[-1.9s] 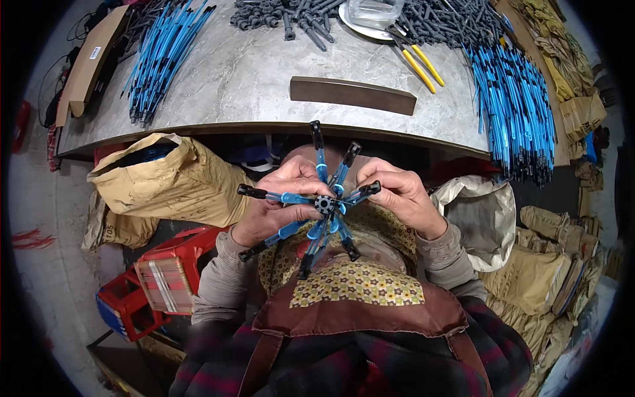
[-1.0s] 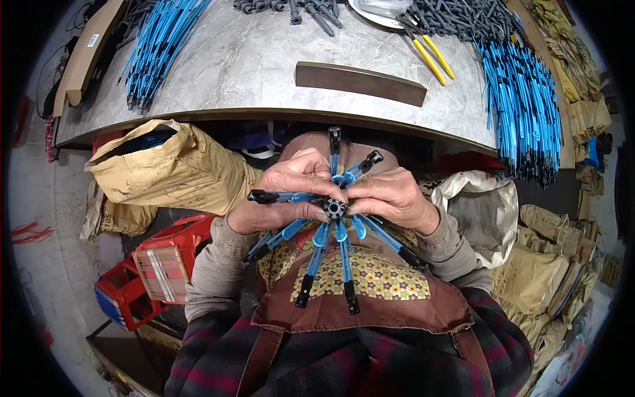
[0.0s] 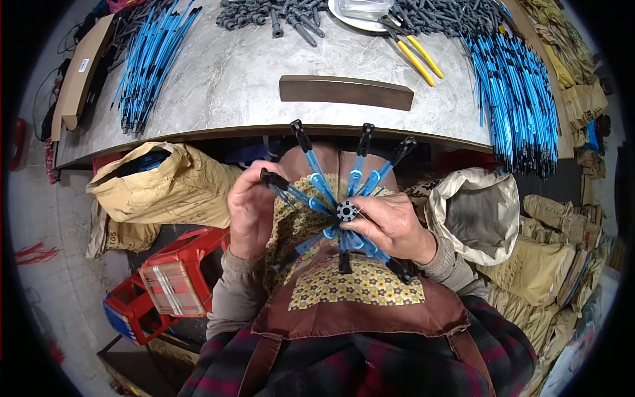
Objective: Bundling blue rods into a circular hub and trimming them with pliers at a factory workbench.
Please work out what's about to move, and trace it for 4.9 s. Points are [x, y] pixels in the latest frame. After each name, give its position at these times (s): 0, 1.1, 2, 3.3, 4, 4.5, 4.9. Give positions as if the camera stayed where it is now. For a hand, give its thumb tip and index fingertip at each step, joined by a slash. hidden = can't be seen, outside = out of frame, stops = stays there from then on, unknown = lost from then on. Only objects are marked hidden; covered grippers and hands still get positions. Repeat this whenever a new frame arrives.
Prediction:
blue rod bundle with circular hub: [346, 211] [338, 230] [341, 229] [344, 221] [360, 233] stops
yellow-handled pliers: [410, 50] [410, 50] [410, 50] [410, 42] [414, 235] [407, 238] [405, 235]
left hand: [274, 214]/[276, 168] [343, 243]/[339, 217] [346, 236]/[345, 217] [350, 229]/[353, 208] [364, 244]/[368, 218] [363, 243]/[365, 221] [363, 245]/[364, 223]
right hand: [346, 227]/[347, 208] [347, 234]/[346, 220] [354, 244]/[352, 227] [405, 48]/[421, 44] [416, 243]/[411, 229] [407, 245]/[409, 230] [408, 240]/[407, 227]

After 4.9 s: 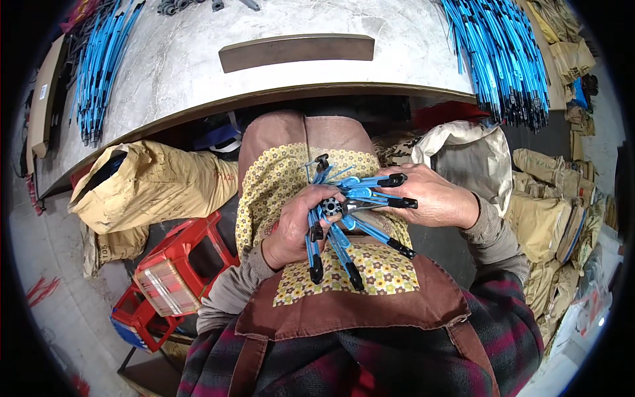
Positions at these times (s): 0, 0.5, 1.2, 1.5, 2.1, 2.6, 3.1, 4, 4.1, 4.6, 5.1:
blue rod bundle with circular hub: [330, 207] [329, 207] [327, 207] [317, 203] [324, 208] [316, 202] [306, 182] [265, 149] [268, 150] [268, 149] [260, 137]
yellow-handled pliers: [382, 201] [376, 200] [383, 179] [375, 179] [367, 214] [372, 195] [363, 184] [325, 147] [326, 150] [321, 152] [322, 157]
left hand: [336, 218]/[334, 193] [335, 216]/[334, 193] [333, 215]/[330, 190] [327, 212]/[320, 187] [326, 214]/[323, 192] [321, 211]/[310, 183] [310, 192]/[297, 162] [294, 160]/[265, 140] [293, 160]/[267, 144] [285, 165]/[275, 142] [280, 158]/[267, 131]
right hand: [389, 206]/[386, 192] [386, 203]/[380, 188] [386, 182]/[376, 168] [377, 185]/[374, 169] [372, 220]/[371, 203] [378, 195]/[389, 181] [369, 195]/[369, 173] [332, 160]/[314, 129] [334, 162]/[317, 132] [339, 169]/[322, 135] [334, 176]/[334, 129]

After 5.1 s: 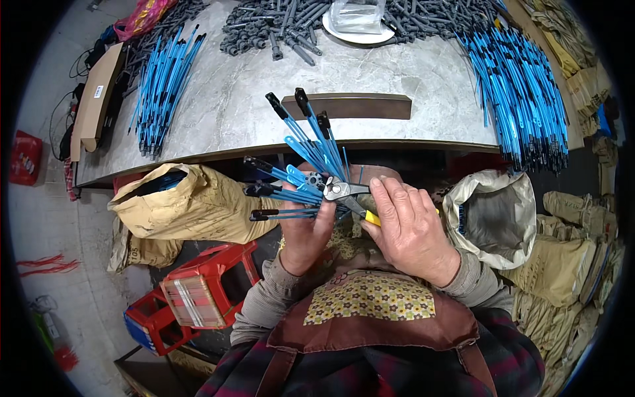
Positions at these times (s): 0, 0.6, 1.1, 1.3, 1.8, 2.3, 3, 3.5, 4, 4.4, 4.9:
blue rod bundle with circular hub: [314, 181] [331, 180] [351, 169] [345, 161] [350, 168] [354, 171] [351, 168] [354, 169] [359, 165] [352, 148] [199, 122]
yellow-handled pliers: [365, 202] [373, 216] [383, 212] [384, 199] [391, 208] [393, 213] [398, 209] [403, 207] [401, 210] [394, 204] [440, 111]
left hand: [328, 200]/[320, 176] [335, 200]/[329, 170] [349, 192]/[348, 169] [345, 183]/[343, 161] [352, 185]/[348, 180] [353, 190]/[350, 178] [347, 188]/[346, 173] [350, 188]/[347, 177] [356, 191]/[345, 165] [346, 180]/[331, 159] [220, 96]/[207, 98]
right hand: [372, 219]/[376, 180] [369, 243]/[367, 217] [375, 256]/[370, 235] [379, 213]/[385, 185] [387, 226]/[382, 193] [394, 231]/[384, 212] [390, 226]/[390, 224] [399, 222]/[413, 226] [394, 225]/[404, 229] [385, 219]/[391, 222] [437, 115]/[429, 118]

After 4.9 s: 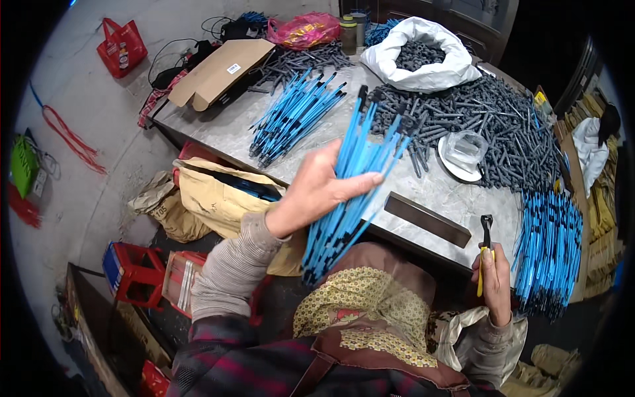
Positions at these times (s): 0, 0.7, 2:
blue rod bundle with circular hub: [349, 184] [303, 114] hidden
yellow-handled pliers: [486, 250] [494, 228] [491, 225]
left hand: [376, 179]/[361, 171] [348, 109]/[337, 99] [264, 106]/[260, 104]
right hand: [484, 252]/[476, 253] [487, 232]/[498, 227] [483, 256]/[492, 249]

